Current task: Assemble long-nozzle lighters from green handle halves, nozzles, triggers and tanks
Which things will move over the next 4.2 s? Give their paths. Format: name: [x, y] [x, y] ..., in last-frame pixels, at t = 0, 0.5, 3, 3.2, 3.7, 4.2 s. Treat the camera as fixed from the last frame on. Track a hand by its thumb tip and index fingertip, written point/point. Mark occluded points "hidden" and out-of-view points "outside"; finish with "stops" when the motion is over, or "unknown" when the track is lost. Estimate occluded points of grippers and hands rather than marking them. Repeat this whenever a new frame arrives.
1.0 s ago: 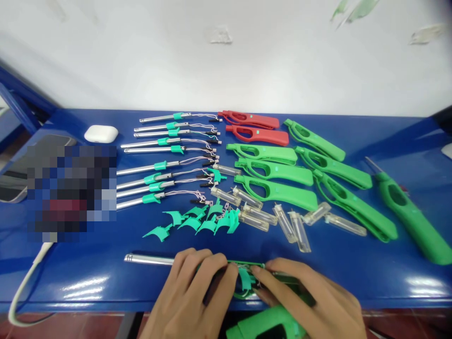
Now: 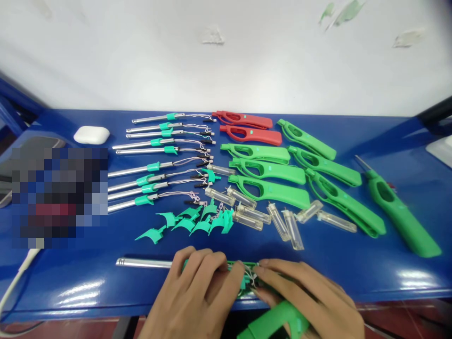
green lighter body with metal nozzle: [242, 276] [244, 277] [229, 279] [224, 280] [223, 279] [225, 277]
green handle cover half: [275, 322] [274, 323] [261, 291] [251, 284] [248, 282] [246, 279]
left hand: [220, 283]/[240, 269] [217, 289]/[239, 264] [180, 278]/[218, 266] [179, 270]/[210, 258] [183, 273]/[210, 258] [181, 271]/[212, 255]
right hand: [270, 295]/[258, 272] [270, 294]/[258, 276] [262, 331]/[250, 262] [259, 308]/[247, 263] [261, 300]/[246, 261] [264, 280]/[241, 256]

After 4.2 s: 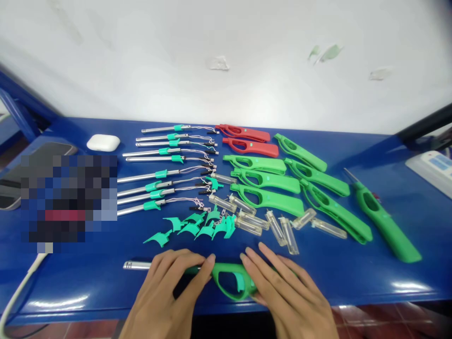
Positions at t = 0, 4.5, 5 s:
green handle cover half: [247, 282] [242, 267] [242, 267]
right hand: [264, 284]/[242, 260] [380, 203]/[376, 197] [374, 205]/[369, 201]

